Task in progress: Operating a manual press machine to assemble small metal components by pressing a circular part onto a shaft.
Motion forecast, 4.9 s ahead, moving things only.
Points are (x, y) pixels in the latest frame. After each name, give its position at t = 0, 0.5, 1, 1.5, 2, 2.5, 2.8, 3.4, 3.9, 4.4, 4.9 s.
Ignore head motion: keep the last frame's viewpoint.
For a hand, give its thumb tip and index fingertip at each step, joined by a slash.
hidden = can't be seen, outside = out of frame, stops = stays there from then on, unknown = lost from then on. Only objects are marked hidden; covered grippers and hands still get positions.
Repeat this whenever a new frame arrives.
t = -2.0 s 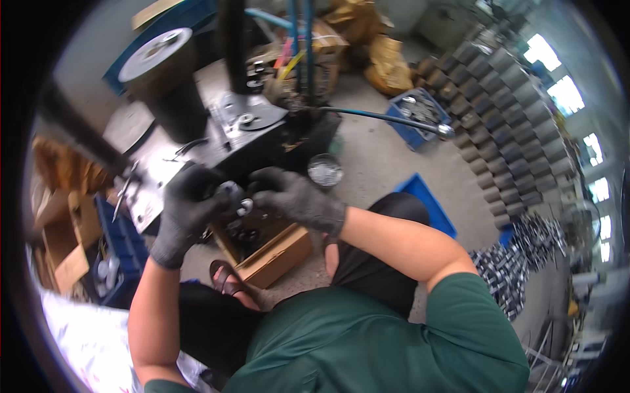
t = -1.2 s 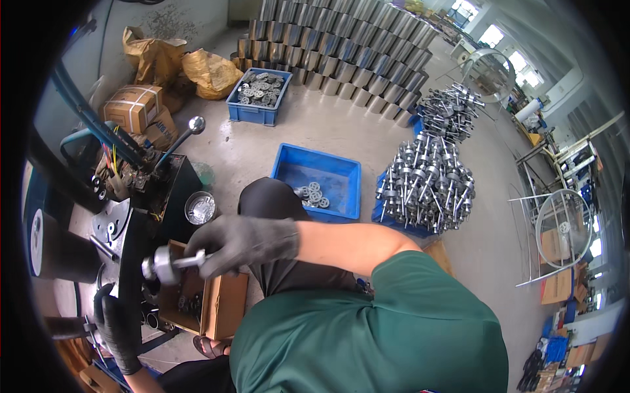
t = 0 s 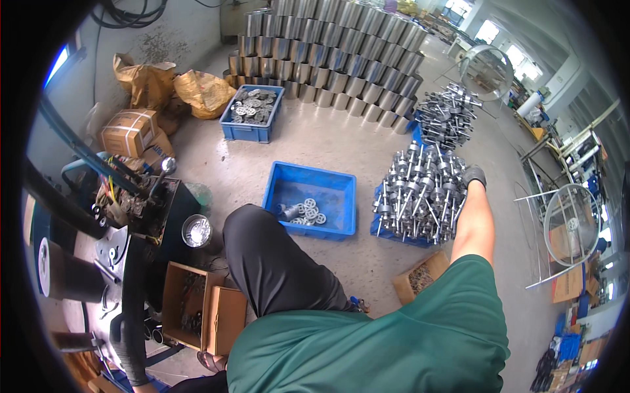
steel shaft with round rotor: (97, 344) (97, 344) (97, 344) (97, 344) (97, 342) (95, 337) (94, 334) (91, 327) (94, 326) (94, 331) (97, 332)
left hand: (131, 324)/(126, 316) (107, 324)/(108, 317) (99, 357)/(98, 359) (107, 347)/(110, 348) (94, 347)/(93, 348) (90, 338)/(91, 341) (87, 338)/(89, 341) (96, 327)/(94, 324) (94, 327)/(94, 321) (93, 328)/(91, 324) (93, 328)/(97, 327)
right hand: (467, 173)/(468, 170) (360, 120)/(359, 120) (181, 272)/(177, 271) (180, 266)/(175, 272) (178, 265)/(177, 267) (170, 262)/(169, 263) (152, 260)/(152, 261) (123, 236)/(121, 228) (79, 227)/(80, 220) (43, 234)/(43, 226) (49, 240)/(46, 229)

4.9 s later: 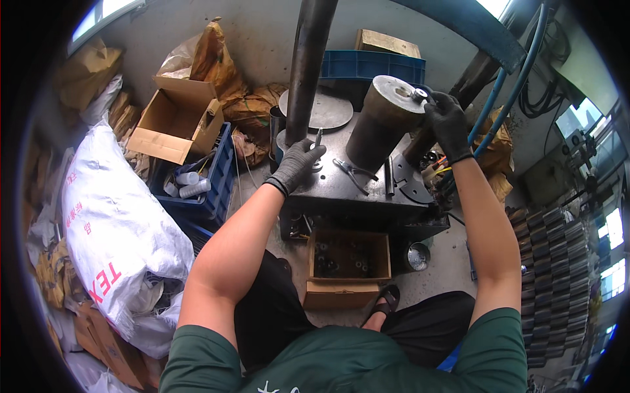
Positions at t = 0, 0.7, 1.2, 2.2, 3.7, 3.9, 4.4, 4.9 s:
steel shaft with round rotor: (316, 150) (303, 152) (400, 76) (412, 73) stops
blue press lever with ball knob: (486, 241) (486, 241) (486, 241) (486, 241) (471, 246) (470, 249) (474, 247) (478, 239)
left hand: (326, 148)/(321, 151) (314, 168)/(311, 149) (412, 96)/(407, 74) (428, 84)/(419, 67) (425, 87)/(415, 63) (427, 87)/(416, 62) (425, 87)/(416, 65) (427, 85)/(415, 72)
right hand: (427, 107)/(431, 100) (395, 276)/(393, 268) (395, 282)/(388, 275) (397, 291)/(389, 278) (479, 287)/(481, 286) (476, 292)/(479, 293) (484, 285)/(484, 282) (498, 269)/(495, 260)

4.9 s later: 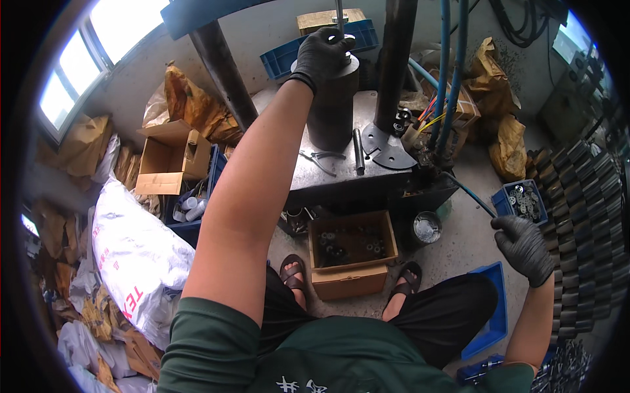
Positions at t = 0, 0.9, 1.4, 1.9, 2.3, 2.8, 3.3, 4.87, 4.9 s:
steel shaft with round rotor: (342, 39) (341, 39) (341, 40) (340, 40) (334, 34) (372, 222) (352, 242) (373, 238) (376, 239)
blue press lever with ball knob: (474, 196) (473, 211) (474, 199) (487, 155) (477, 148) (484, 191) stops
left hand: (355, 44)/(342, 37) (356, 43)/(340, 35) (356, 44)/(339, 37) (353, 46)/(344, 38) (345, 52)/(340, 35) (367, 228)/(388, 198) (347, 257)/(361, 228) (381, 226)/(386, 202) (381, 223)/(386, 199)
right hand: (504, 231)/(500, 219) (487, 262)/(483, 256) (502, 237)/(496, 224) (516, 99)/(515, 92) (502, 90)/(503, 84) (452, 228)/(455, 203) (355, 261)/(345, 221) (385, 223)/(379, 206) (388, 226)/(381, 207)

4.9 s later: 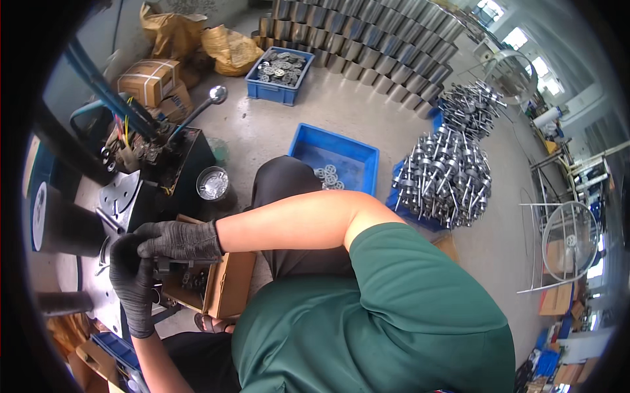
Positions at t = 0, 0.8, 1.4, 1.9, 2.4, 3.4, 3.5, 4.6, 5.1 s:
steel shaft with round rotor: (159, 265) (468, 143) hidden hidden hidden hidden hidden hidden hidden
left hand: (147, 254)/(133, 235) (100, 265)/(94, 247) (99, 276)/(93, 263) (97, 298)/(91, 288) (87, 309)/(84, 302) (230, 366)/(222, 369) (228, 364)/(219, 368) (296, 357)/(292, 357) (316, 351)/(312, 353)
right hand: (146, 253)/(137, 244) (456, 142)/(466, 133) (459, 146)/(469, 141) (466, 143)/(469, 147) (267, 109)/(265, 106) (175, 209)/(176, 212) (175, 208)/(176, 211) (192, 169)/(195, 168) (193, 177)/(198, 176)

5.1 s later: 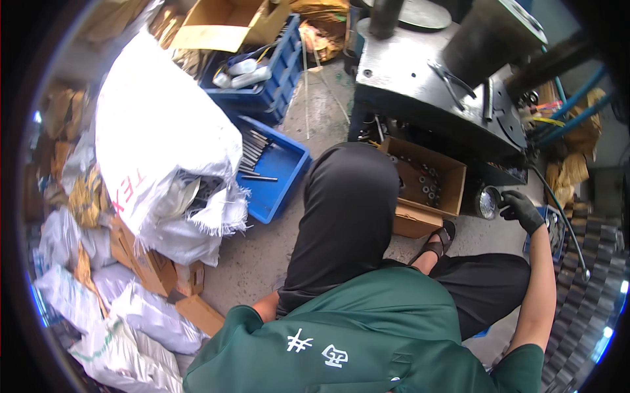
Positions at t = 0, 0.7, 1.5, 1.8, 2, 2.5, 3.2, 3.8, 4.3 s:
shallow blue bin of steel shafts: (268, 169) (268, 169) (268, 169) (268, 169) (268, 169) (264, 164) (255, 233) (256, 251) (256, 251)
left hand: (293, 282)/(289, 276) (288, 203)/(286, 197) (375, 134)/(380, 125) (380, 136)/(378, 140) (337, 149)/(333, 144) (293, 181)/(295, 173) (263, 275)/(267, 265) (248, 212)/(240, 206) (253, 202)/(247, 200)
right hand: (507, 195)/(502, 194) (506, 192)/(499, 188) (507, 193)/(500, 189) (507, 194)/(500, 192) (507, 193)/(500, 190) (508, 188)/(501, 182) (514, 186)/(507, 179) (517, 193)/(511, 190) (509, 191)/(506, 190)

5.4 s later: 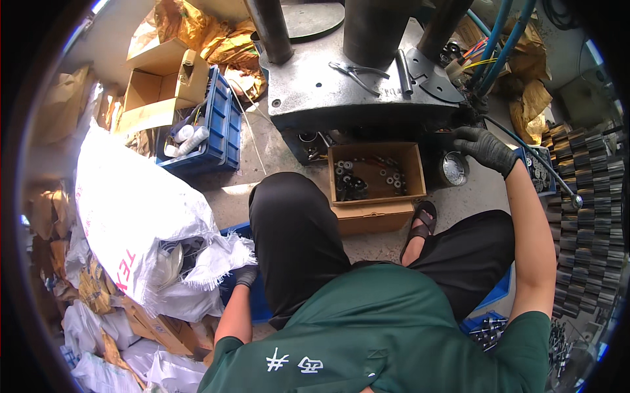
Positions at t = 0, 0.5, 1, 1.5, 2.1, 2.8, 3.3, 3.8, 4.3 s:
bunch of steel shafts: hidden (209, 144) (303, 81) (328, 81) (309, 70) (345, 73) (337, 64) (326, 51) (326, 51)
single steel shaft: hidden hidden hidden hidden (377, 104) (410, 82) (370, 59) (351, 64) (356, 75)
left hand: (252, 257)/(249, 257) (213, 143)/(220, 137) (312, 62)/(318, 67) (337, 61)/(343, 64) (318, 77)/(308, 58) (351, 58)/(339, 55) (381, 55)/(379, 51) (353, 46)/(366, 48) (367, 88)/(376, 63)
right hand: (455, 145)/(452, 139) (412, 152)/(405, 137) (377, 95)/(374, 85) (340, 116)/(342, 111) (391, 123)/(386, 113) (418, 112)/(407, 107) (385, 154)/(379, 148) (372, 190)/(361, 167) (367, 175)/(368, 158)

